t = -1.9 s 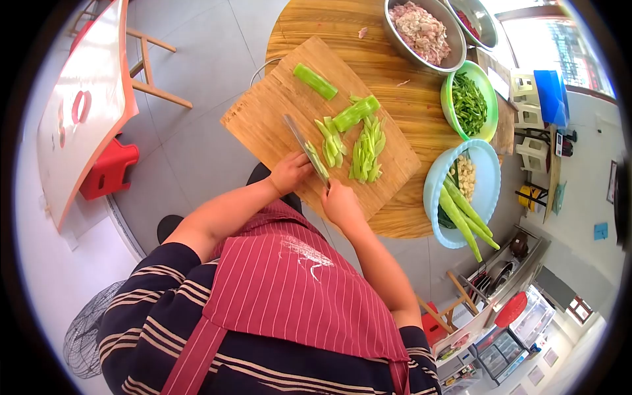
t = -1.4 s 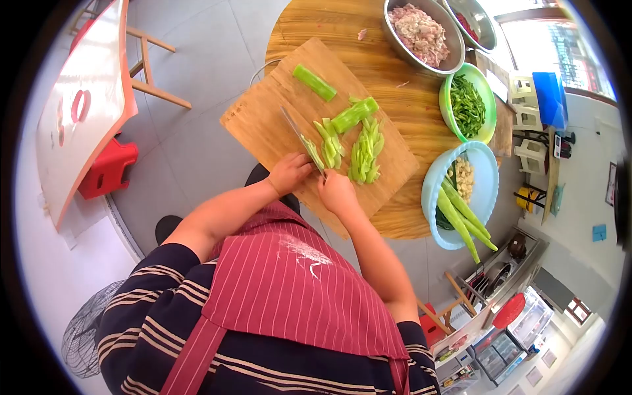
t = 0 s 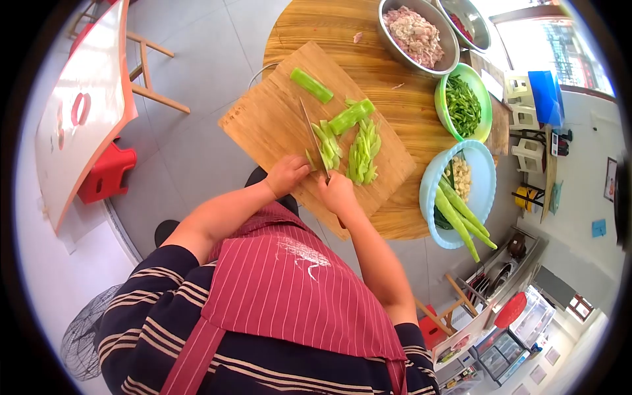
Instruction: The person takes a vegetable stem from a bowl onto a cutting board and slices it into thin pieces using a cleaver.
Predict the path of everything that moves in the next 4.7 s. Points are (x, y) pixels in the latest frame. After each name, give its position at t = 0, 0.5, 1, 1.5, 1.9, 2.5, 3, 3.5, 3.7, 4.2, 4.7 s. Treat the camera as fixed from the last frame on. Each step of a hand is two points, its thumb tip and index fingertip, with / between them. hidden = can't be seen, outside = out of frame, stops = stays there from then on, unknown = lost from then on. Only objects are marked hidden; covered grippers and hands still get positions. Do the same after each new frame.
cleaver: (315, 140) (312, 141) (314, 140) (320, 141) (355, 160) (345, 155) (319, 150) (317, 135) (304, 132) (312, 129) (317, 117)
small green stem remnant: (310, 160) (310, 161) (310, 160) (319, 167) (327, 173) hidden hidden hidden hidden hidden hidden
halved green stem piece: (311, 85) (311, 85) (311, 85) (311, 85) (313, 86) (301, 145) (306, 152) stops
pile of green stem slices: (328, 145) (328, 145) (328, 145) (331, 145) (340, 148) (364, 156) (354, 150) stops
left hand: (304, 175)/(309, 168) (304, 175)/(310, 167) (302, 176)/(308, 170) (312, 180)/(319, 174) (315, 99)/(327, 90) (294, 151)/(310, 147) (303, 159)/(312, 148) (304, 153)/(310, 144) stops
right hand: (320, 178)/(325, 179) (317, 179)/(323, 183) (320, 180)/(326, 185) (326, 181)/(330, 185) (349, 206)/(349, 211) (342, 197)/(344, 201) (320, 185)/(326, 189) (313, 171)/(320, 173) (311, 174)/(318, 176) (312, 163)/(317, 164) (314, 158)/(320, 161)

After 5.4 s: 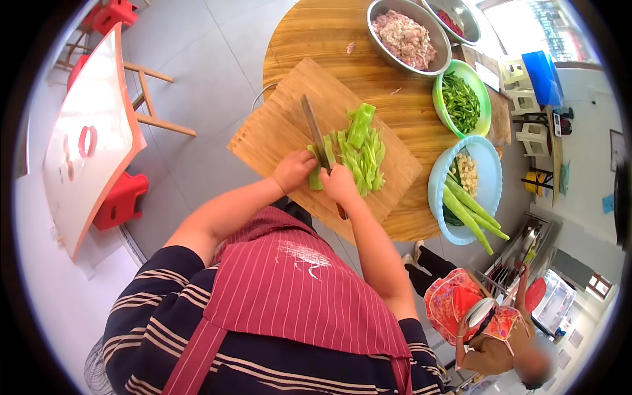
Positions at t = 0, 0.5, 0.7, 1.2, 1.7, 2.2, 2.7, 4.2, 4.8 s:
cleaver: (315, 133) (320, 162) (312, 160) (321, 147) (306, 155) (305, 157) (305, 153) (315, 165) (318, 155)
left hand: (309, 170)/(316, 162) (313, 184)/(323, 175) stops
right hand: (321, 171)/(327, 173) (332, 196)/(337, 197) (334, 200)/(340, 200) (329, 181)/(335, 181) (330, 188)/(335, 188) (330, 192)/(336, 191) (329, 189)/(335, 190) (327, 204)/(333, 207) (326, 195)/(331, 197)

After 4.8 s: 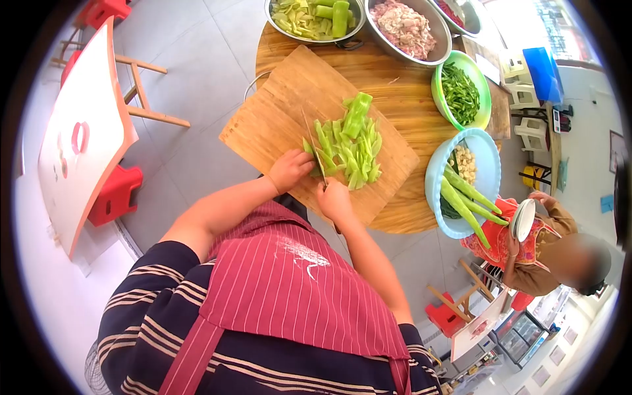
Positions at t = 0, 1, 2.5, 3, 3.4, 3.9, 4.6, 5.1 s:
cleaver: (313, 144) (300, 135) (302, 140) (303, 154) (300, 154) (299, 156) (302, 151) (307, 153)
halved green stem piece: (311, 158) (309, 156) (311, 159) (311, 168) stops

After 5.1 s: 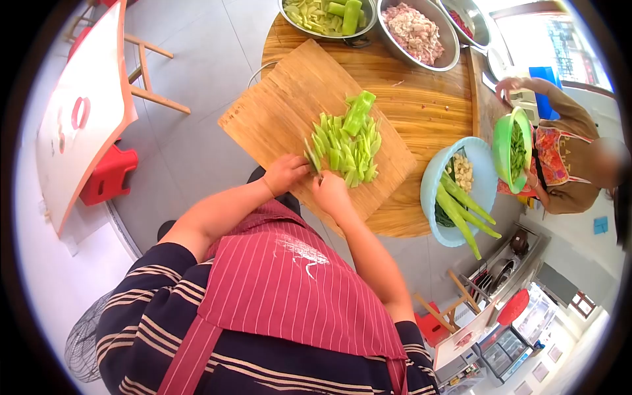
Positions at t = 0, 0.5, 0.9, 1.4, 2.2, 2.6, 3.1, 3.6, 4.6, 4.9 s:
cleaver: (305, 144) (312, 137) (312, 135) (308, 138) (329, 151) (339, 163) (343, 184) (327, 157) stops
thick green stem piece: (358, 113) (358, 113) (358, 113) (358, 113) (358, 113) (358, 113) (375, 120) (362, 100) (314, 147) (314, 147)
pile of green stem slices: (348, 149) (348, 149) (348, 149) (348, 149) (348, 149) (348, 149) (348, 149) (355, 159) (368, 158) (368, 158)
wooden cutting board: (317, 134) (317, 134) (317, 134) (317, 134) (325, 135) (319, 138) (331, 149) stops
left hand: (302, 173)/(310, 166) (301, 175)/(308, 168) (301, 176)/(308, 169) (301, 175)/(306, 169) (273, 76)/(270, 72) (266, 79)/(257, 78) (384, 124)/(370, 111) (363, 113)/(371, 94) (310, 160)/(316, 147) (309, 159)/(316, 147)
right hand: (315, 179)/(322, 181) (318, 180)/(324, 182) (316, 176)/(322, 179) (316, 180)/(323, 183) (335, 194)/(340, 199) (341, 202)/(345, 210) (342, 228)/(344, 230) (332, 195)/(334, 200) (334, 202)/(340, 204) (338, 200)/(343, 204)

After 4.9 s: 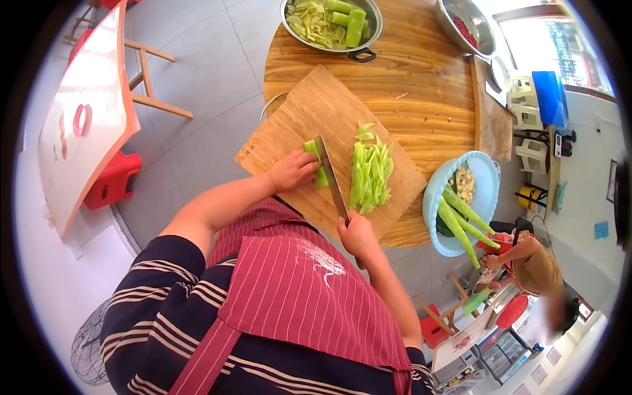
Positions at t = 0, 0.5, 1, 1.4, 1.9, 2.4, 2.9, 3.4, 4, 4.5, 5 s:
cleaver: (332, 177) (324, 160) (351, 159) (378, 172) (373, 198) (376, 207) (331, 168) (326, 158) (328, 162) (326, 158) (321, 179)
pale green stem half: hidden hidden hidden (340, 157) (343, 160) (331, 117) (329, 123) stops
left hand: (312, 176)/(320, 165) (312, 177)/(319, 166) (325, 180)/(331, 167) (319, 169)/(324, 162) (335, 155)/(350, 153) (325, 104)/(335, 102) (300, 164)/(307, 152) (303, 170)/(313, 158) (307, 168)/(317, 157) (306, 168)/(314, 160) (302, 174)/(312, 166)
right hand: (339, 218)/(345, 221) (329, 203)/(333, 209) (348, 198)/(348, 201) (367, 213)/(369, 210) (359, 226)/(360, 225) (349, 232)/(351, 229) (327, 207)/(336, 200) (327, 198)/(335, 196) (328, 200)/(331, 203) (325, 197)/(332, 196) (317, 219)/(324, 220)

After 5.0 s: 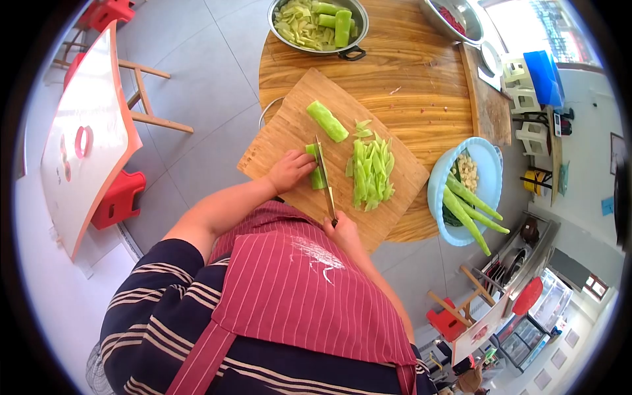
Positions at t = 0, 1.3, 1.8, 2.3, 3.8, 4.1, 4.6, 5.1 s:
cleaver: (325, 177) (312, 149) (315, 147) (313, 141) (307, 147) (300, 157) stops
right hand: (324, 217)/(331, 217) (322, 191)/(327, 193) (321, 185)/(328, 186) (321, 181)/(328, 182) (322, 190)/(329, 191) (323, 195)/(330, 196) stops

